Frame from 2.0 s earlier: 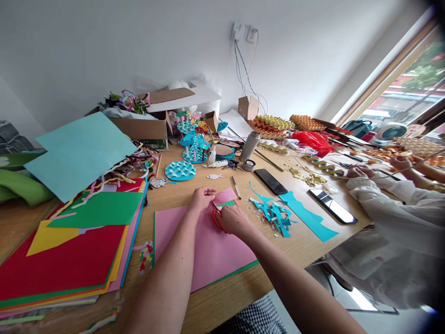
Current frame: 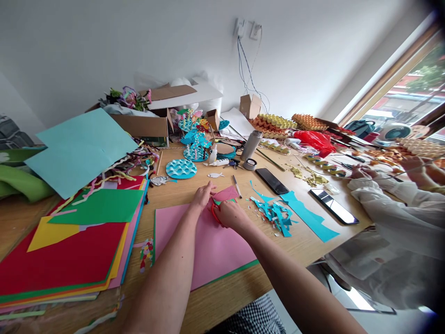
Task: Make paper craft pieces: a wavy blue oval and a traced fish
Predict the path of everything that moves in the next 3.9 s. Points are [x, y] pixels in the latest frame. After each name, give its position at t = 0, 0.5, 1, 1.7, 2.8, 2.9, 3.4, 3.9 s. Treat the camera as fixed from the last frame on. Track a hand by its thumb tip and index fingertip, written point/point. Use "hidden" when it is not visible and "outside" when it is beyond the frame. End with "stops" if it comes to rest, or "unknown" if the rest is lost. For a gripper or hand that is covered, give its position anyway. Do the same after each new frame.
red-handled scissors: [215, 212] [222, 212] [230, 191] [227, 191] [247, 176] [247, 177] [250, 177] [245, 179]
small pink paper rectangle: [226, 194] [226, 194] [226, 194] [226, 194] [226, 182] stops
left hand: [212, 181]/[217, 187] [211, 181]/[216, 187] [216, 193]/[216, 187] [217, 192]/[215, 188] [222, 188]/[221, 192] [222, 187]/[221, 192] [215, 184]/[216, 183] [214, 186]/[219, 184]
right hand: [215, 206]/[220, 222] [218, 206]/[228, 219] [234, 195]/[229, 194] [232, 195]/[227, 193] [237, 178]/[242, 179] [237, 180]/[242, 180] [241, 177]/[243, 178] [236, 181]/[240, 183]

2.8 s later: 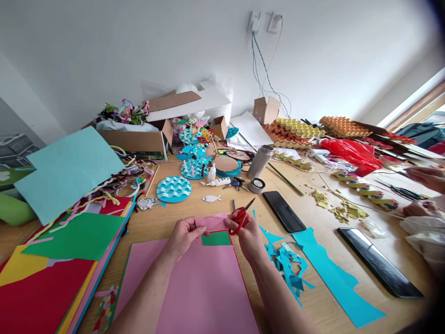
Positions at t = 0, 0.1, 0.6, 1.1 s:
left hand: [208, 227]/[208, 230] [208, 227]/[207, 230] [199, 223]/[202, 220] [198, 224]/[205, 221]

